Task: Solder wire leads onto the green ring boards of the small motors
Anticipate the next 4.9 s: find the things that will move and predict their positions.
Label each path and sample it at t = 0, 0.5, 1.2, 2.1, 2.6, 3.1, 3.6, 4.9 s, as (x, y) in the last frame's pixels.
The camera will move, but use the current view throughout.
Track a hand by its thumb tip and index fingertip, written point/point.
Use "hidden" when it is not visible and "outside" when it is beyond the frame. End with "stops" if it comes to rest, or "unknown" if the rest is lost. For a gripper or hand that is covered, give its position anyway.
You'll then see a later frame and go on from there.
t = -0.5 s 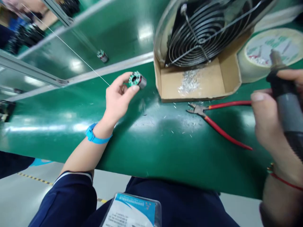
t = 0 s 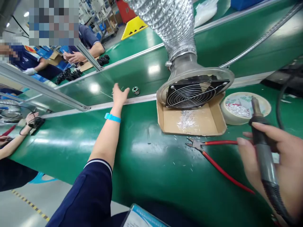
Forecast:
black and grey soldering iron: (263, 151) (262, 153) (239, 192) (219, 179) (209, 187) (224, 182) (205, 187) (239, 197)
small motor with green ring board: (129, 108) (133, 113) (177, 164) (180, 180) (181, 179) (179, 173) (170, 161) (174, 151)
thin silver solder wire: (100, 92) (111, 91) (125, 127) (122, 125) (123, 129) (123, 126) (128, 110) (139, 114)
left hand: (126, 90)/(118, 83) (138, 115)/(135, 109) (176, 170)/(180, 153) (177, 185)/(191, 171) (176, 185)/(188, 168) (175, 180)/(189, 171) (175, 168)/(174, 155) (161, 146)/(168, 144)
right hand: (232, 140)/(246, 122) (235, 142)/(245, 122) (204, 169)/(200, 146) (184, 166)/(180, 147) (184, 170)/(176, 161) (189, 163)/(190, 151) (179, 166)/(178, 156) (217, 179)/(211, 170)

